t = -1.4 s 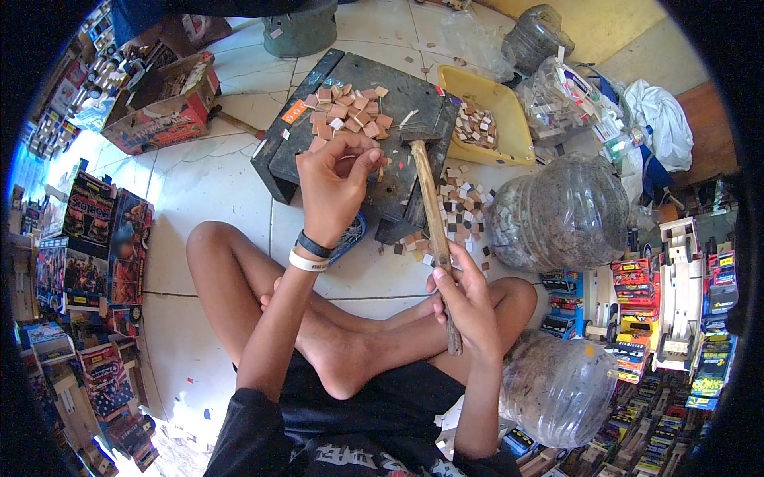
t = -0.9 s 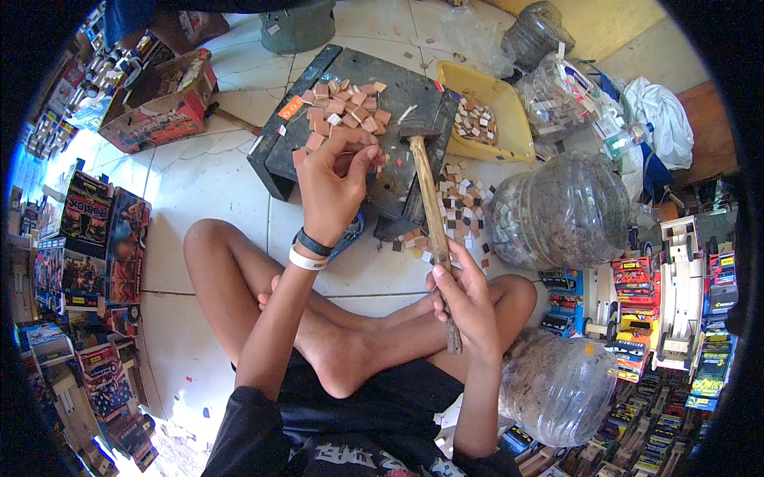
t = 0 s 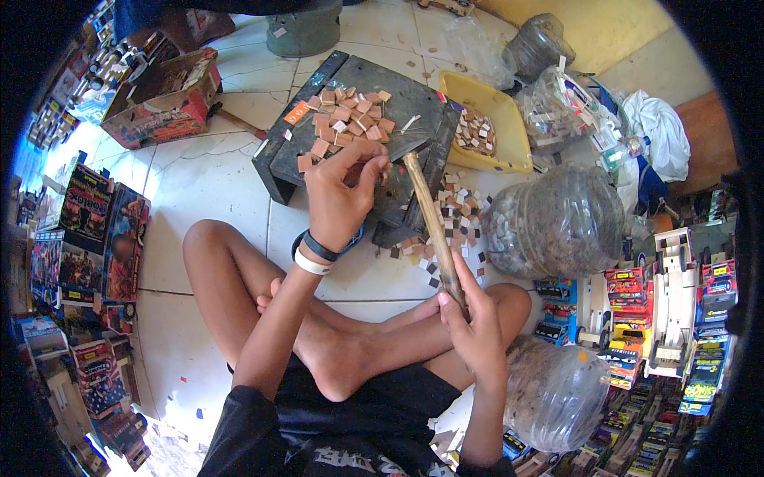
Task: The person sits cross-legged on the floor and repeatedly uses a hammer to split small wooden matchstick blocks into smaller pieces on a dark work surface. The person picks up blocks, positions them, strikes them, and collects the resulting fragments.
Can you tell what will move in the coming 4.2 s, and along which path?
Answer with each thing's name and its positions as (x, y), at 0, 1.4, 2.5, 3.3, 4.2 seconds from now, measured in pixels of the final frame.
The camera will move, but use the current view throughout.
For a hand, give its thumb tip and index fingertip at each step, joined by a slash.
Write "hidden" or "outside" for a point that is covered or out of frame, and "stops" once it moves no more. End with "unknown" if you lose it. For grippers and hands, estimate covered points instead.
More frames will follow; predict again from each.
wooden-handled hammer: (433, 221) (469, 202) (452, 216) (445, 240) (425, 236)
small wooden square piece: (384, 174) (383, 176) (381, 176) (396, 127) hidden
left hand: (376, 160)/(380, 152) (384, 163)/(383, 158) (373, 167)/(375, 157) (385, 134)/(390, 123) (310, 179)/(311, 158)
right hand: (442, 296)/(455, 251) (475, 324)/(487, 271) (476, 318)/(483, 261) (438, 318)/(458, 271) (408, 254)/(435, 218)

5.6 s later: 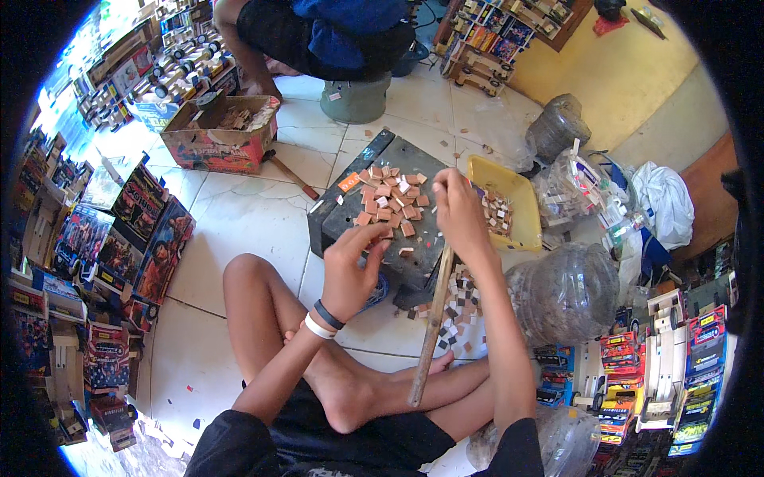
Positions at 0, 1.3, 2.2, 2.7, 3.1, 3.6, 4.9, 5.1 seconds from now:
short white stick: hidden (443, 333) (411, 322) (412, 331) (413, 333) (412, 329) hidden hidden
left hand: (385, 243)/(385, 226) (329, 214)/(331, 213) (399, 322)/(405, 315) (402, 332)/(402, 328) (400, 331)/(404, 328) (402, 330)/(414, 318) (402, 232)/(403, 229) (402, 233)/(404, 229)
right hand: (434, 188)/(435, 187) (447, 333)/(448, 324) (418, 323)/(417, 314) (423, 326)/(416, 325) (424, 327)/(416, 329) (420, 328)/(427, 327) (418, 360)/(421, 336) (418, 360)/(422, 336)

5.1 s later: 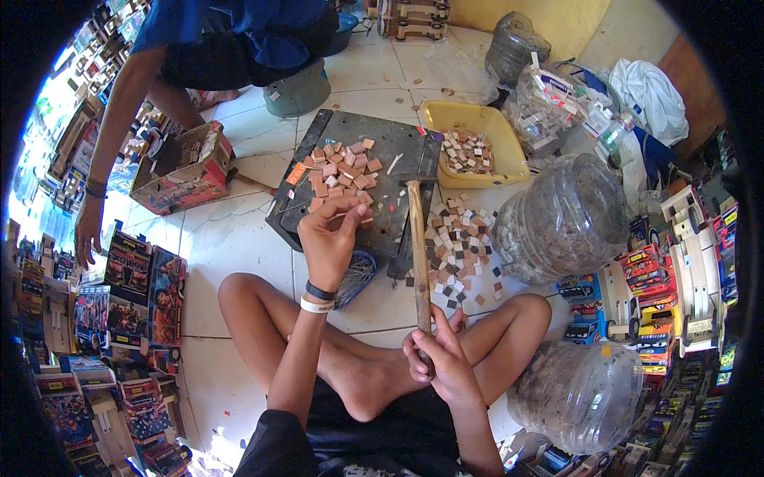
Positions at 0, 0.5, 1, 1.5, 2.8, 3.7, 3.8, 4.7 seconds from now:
wooden-handled hammer: (419, 262) (420, 260) (436, 235) (418, 264) (429, 253) (417, 267) stops
small wooden square piece: (366, 222) (367, 222) (366, 221) (367, 224) (369, 223) (403, 156) (383, 169) hidden
short white stick: hidden hidden hidden (401, 192) (401, 192) hidden hidden (382, 206)
left hand: (361, 206)/(362, 201) (361, 207)/(363, 203) (363, 209)/(364, 204) (362, 209)/(364, 206) (364, 216)/(366, 211) (397, 161)/(396, 144) (367, 185)/(369, 171) (294, 208)/(297, 198)
right hand: (416, 332)/(417, 304) (417, 330)/(417, 303) (454, 331)/(465, 289) (470, 367)/(469, 320) (476, 362)/(477, 322) (416, 340)/(425, 306) (416, 337)/(425, 303) (391, 219)/(391, 202)

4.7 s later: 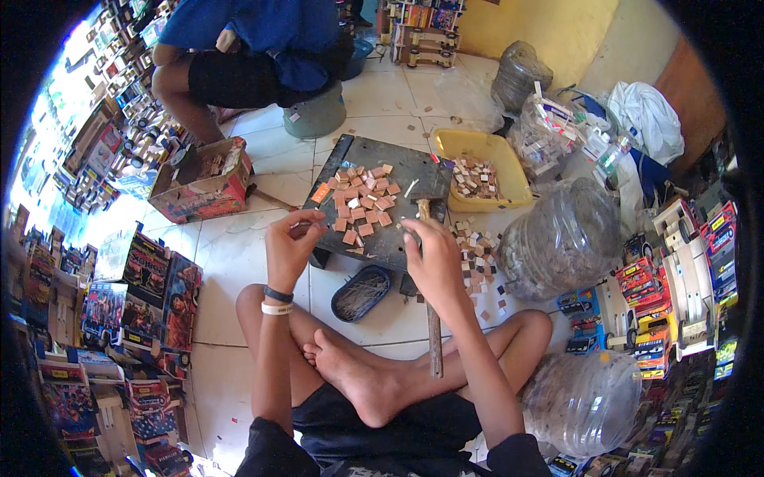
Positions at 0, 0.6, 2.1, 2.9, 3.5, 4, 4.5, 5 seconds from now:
wooden-handled hammer: (431, 277) (431, 277) (431, 277) (431, 277) (438, 255) (437, 250) (440, 240) (439, 242)
short white stick: (400, 225) (389, 225) (384, 235) (385, 234) hidden hidden hidden hidden
left hand: (318, 224)/(320, 215) (338, 230)/(341, 218) (372, 226)/(375, 217) (379, 227)/(379, 218) stops
right hand: (407, 237)/(408, 222) (389, 229)/(392, 220) (391, 240)/(390, 230) (428, 259)/(441, 241) (481, 313)/(470, 271) stops

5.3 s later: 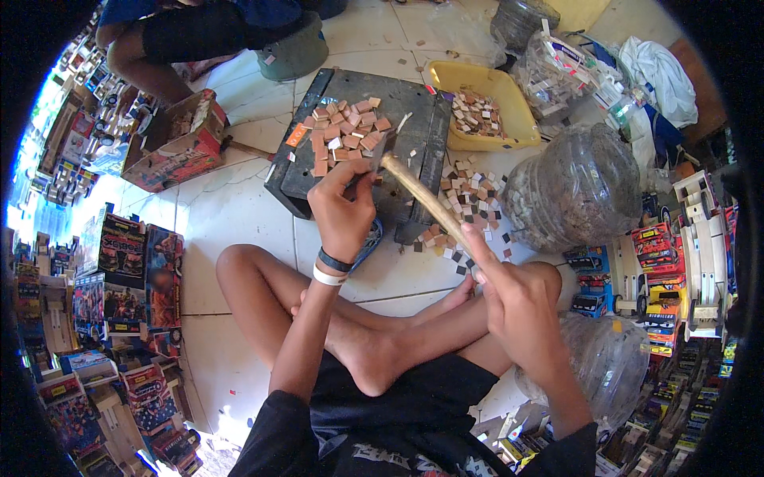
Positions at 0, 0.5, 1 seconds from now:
wooden-handled hammer: (437, 209) (429, 210) (420, 239)
left hand: (364, 176)/(370, 166) (362, 179)/(364, 170) (478, 35)/outside
right hand: (491, 281)/(475, 223) (483, 286)/(472, 226) (412, 254)/(424, 212)

